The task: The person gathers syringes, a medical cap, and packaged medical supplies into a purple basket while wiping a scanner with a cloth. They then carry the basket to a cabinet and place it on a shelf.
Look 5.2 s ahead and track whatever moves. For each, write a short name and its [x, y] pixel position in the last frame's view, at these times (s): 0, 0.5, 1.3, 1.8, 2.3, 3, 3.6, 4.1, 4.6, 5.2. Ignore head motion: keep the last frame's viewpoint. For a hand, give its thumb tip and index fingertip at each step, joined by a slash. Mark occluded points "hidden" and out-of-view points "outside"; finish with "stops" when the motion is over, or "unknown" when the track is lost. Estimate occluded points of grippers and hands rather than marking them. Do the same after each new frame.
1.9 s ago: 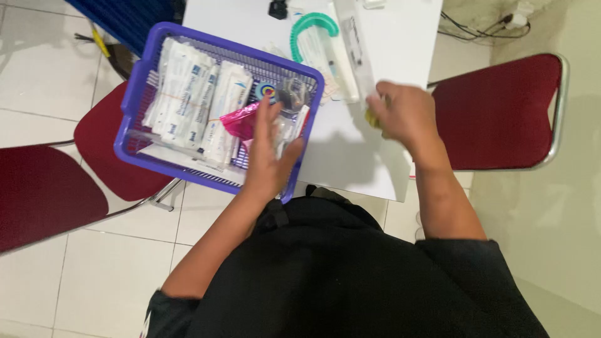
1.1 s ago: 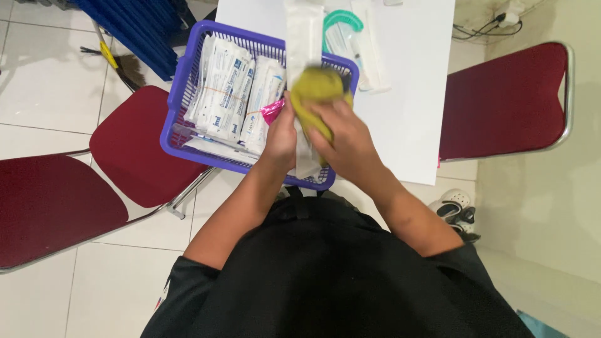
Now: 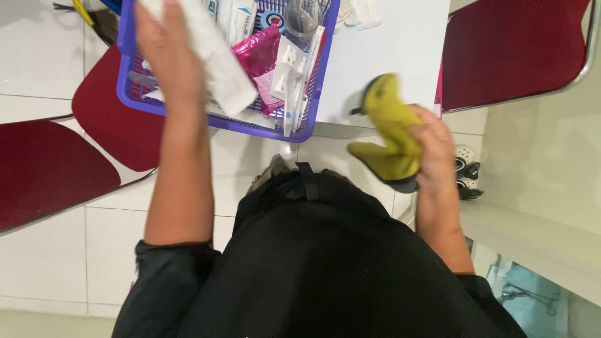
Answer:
yellow and grey cloth: [390, 131] [425, 131] [400, 84] [394, 78] stops
long white sterile packet: [208, 47] [204, 48] [211, 121] [156, 70] [173, 67] [201, 78] [234, 101] [231, 111] [240, 118] [236, 115]
long white sterile packet: [366, 11] [366, 11] hidden hidden hidden hidden hidden hidden hidden outside
left hand: [166, 2]/outside [159, 4]/outside [227, 140]/[193, 109] [204, 107]/[137, 67] [216, 108]/[151, 61] [215, 118]/[189, 77] [240, 146]/[226, 114] [230, 132]/[206, 109] [216, 117]/[214, 109] [254, 119]/[242, 104]
right hand: [412, 129]/[403, 108] [448, 128]/[445, 105] [401, 66]/[412, 40] [260, 98]/[242, 84] [261, 100]/[254, 69] [230, 100]/[226, 71] [253, 105]/[247, 92] [262, 119]/[248, 104] [265, 128]/[255, 115] [381, 10]/outside

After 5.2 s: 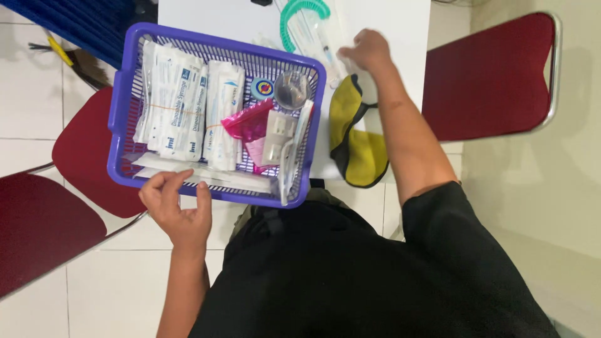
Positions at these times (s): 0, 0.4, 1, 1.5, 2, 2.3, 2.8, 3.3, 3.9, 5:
yellow and grey cloth: [357, 133] [357, 133] [348, 133] [345, 92] [342, 117] [348, 159] [350, 165] [332, 134] [287, 173] [278, 178]
long white sterile packet: [351, 38] [346, 34] [264, 117] [325, 124] [332, 119] [314, 98] [255, 130] [103, 181] [126, 140] [145, 176]
left hand: [204, 183]/[190, 171] [252, 177]/[243, 169] [287, 125]/[293, 111] [306, 124]/[333, 130] [317, 120]/[329, 113] [319, 113]/[324, 105] [269, 137]/[266, 123] [124, 174]/[68, 172] [133, 146]/[73, 135] [184, 174]/[179, 163]
right hand: [341, 53]/[358, 42] [348, 34]/[357, 32] [339, 145]/[348, 101] [355, 118]/[349, 89] [355, 144]/[341, 131] [383, 174]/[359, 171] [344, 159]/[327, 142] [314, 107]/[317, 108] [215, 159]/[224, 153] [204, 190]/[203, 168]

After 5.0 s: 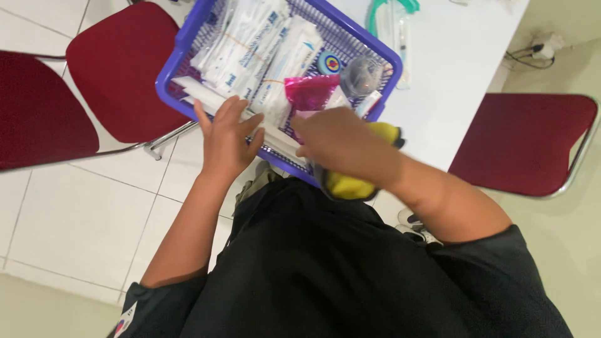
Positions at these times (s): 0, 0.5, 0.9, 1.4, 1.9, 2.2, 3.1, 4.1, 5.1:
purple plastic basket: [280, 80] [266, 70] [262, 74] [244, 80] [267, 66] [279, 64] [324, 76] stops
yellow and grey cloth: [359, 164] [439, 107] [411, 91] [445, 110] [430, 108] [428, 101] [457, 158] [423, 191] [442, 131]
long white sterile packet: [246, 122] [298, 116] stops
bunch of packaged syringes: hidden hidden hidden [406, 39] [406, 39] [409, 31] [438, 78] [434, 106] [411, 109]
left hand: [263, 132]/[261, 120] [232, 121]/[188, 107] [226, 129]/[195, 117] [208, 122]/[185, 101] [229, 119]/[205, 108] [238, 127]/[197, 130] [432, 100]/[418, 59] [421, 128]/[408, 113] [405, 114]/[410, 87]
right hand: [299, 153]/[301, 133] [401, 91]/[414, 28] [380, 74]/[374, 34] [413, 82]/[418, 44] [407, 75]/[416, 53] [413, 64]/[412, 60] [442, 119]/[438, 121] [405, 154]/[426, 124] [432, 119]/[456, 94]

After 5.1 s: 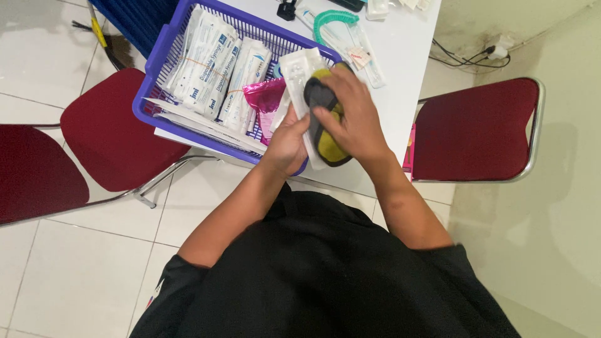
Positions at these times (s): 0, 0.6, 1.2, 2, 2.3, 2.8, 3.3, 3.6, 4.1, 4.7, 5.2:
yellow and grey cloth: [329, 117] [330, 138] [312, 148] [311, 173] [351, 154] [363, 157] [368, 167] [372, 166] [413, 125] [387, 36] [394, 44]
bunch of packaged syringes: [305, 103] [310, 88] [311, 84] [271, 85] [215, 81] [190, 67] [227, 133] [228, 139] [222, 138] [200, 133] [200, 133]
left hand: [310, 111]/[315, 88] [296, 94]/[307, 78] [285, 92]/[305, 83] [264, 91]/[273, 75] [190, 72]/[190, 49] [177, 71]/[162, 37] [215, 126]/[235, 118] [227, 155]/[236, 127] [242, 138]/[241, 108] [266, 142]/[261, 117] [282, 132]/[277, 108]
right hand: [320, 108]/[328, 82] [335, 135]/[317, 112] [319, 145]/[309, 117] [314, 166]/[293, 150] [360, 127]/[356, 123] [371, 126]/[385, 135] [385, 126]/[383, 143] [388, 128]/[388, 146] [423, 98]/[430, 80] [383, 16]/outside [398, 10]/outside

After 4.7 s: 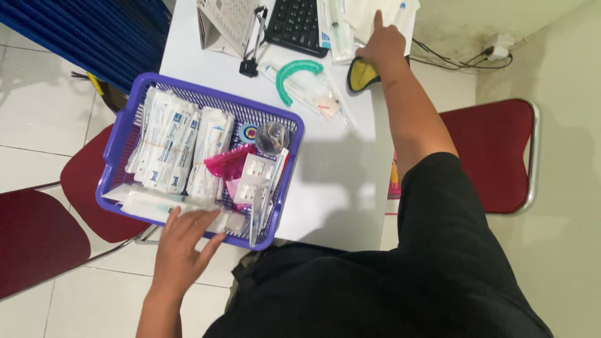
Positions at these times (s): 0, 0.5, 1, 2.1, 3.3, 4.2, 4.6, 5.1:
yellow and grey cloth: [364, 73] [373, 82] [369, 131] [347, 243] [286, 275] [253, 262] [227, 258] [234, 233]
long white sterile packet: [393, 17] [395, 22] [397, 44] [228, 186] [268, 190] [155, 198] [164, 181] [152, 208]
long white sterile packet: [377, 13] [381, 18] [387, 44] [353, 144] [332, 150] stops
left hand: [224, 236]/[216, 212] [238, 229]/[229, 207] [264, 188]/[253, 152] [241, 199]/[251, 178] [263, 202]/[277, 190] [151, 214]/[152, 194] [144, 210]/[148, 202] [123, 210]/[109, 206]
right hand: [359, 54]/[383, 8] [373, 48]/[376, 20] [395, 86]/[397, 74] [340, 205]/[342, 215] [307, 262]/[283, 253] [241, 237]/[230, 209] [203, 235]/[212, 223] [209, 229]/[211, 234]

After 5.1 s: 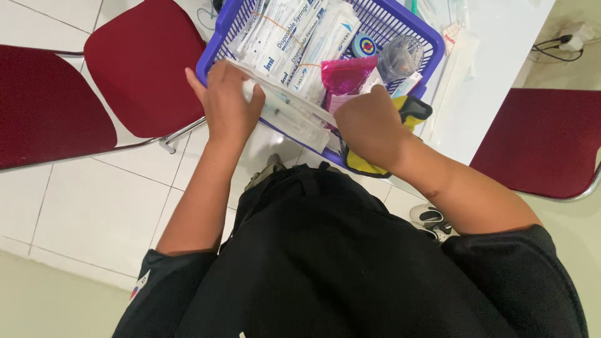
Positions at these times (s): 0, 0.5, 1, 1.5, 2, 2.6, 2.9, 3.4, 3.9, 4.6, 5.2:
yellow and grey cloth: [385, 136] [373, 136] [481, 143] [438, 146] [470, 197] [446, 189] [438, 152] [399, 159] [430, 142] [416, 127] [458, 95]
long white sterile packet: [286, 96] [286, 109] [290, 113] [294, 96] [294, 96] [294, 96] [294, 96] [294, 96] [294, 96] hidden hidden
long white sterile packet: [451, 86] [451, 86] [451, 86] [468, 80] [450, 97] [398, 81] [411, 84] [342, 63] [322, 89] [311, 119] [322, 118]
left hand: [260, 90]/[250, 81] [282, 127]/[268, 97] [300, 109]/[285, 73] [309, 113]/[273, 75] [458, 135]/[465, 114] [405, 121]/[413, 108] [417, 118]/[419, 116] [347, 84]/[342, 74] [267, 79]/[260, 83] [300, 108]/[300, 91] [353, 115]/[343, 90]
right hand: [354, 128]/[354, 134] [333, 137]/[332, 131] [483, 103]/[507, 87] [451, 116]/[460, 120] [461, 156]/[467, 153] [449, 179]/[445, 158] [443, 132]/[429, 106] [390, 139]/[389, 114] [398, 118]/[400, 124] [361, 121]/[358, 115] [460, 70]/[488, 55]

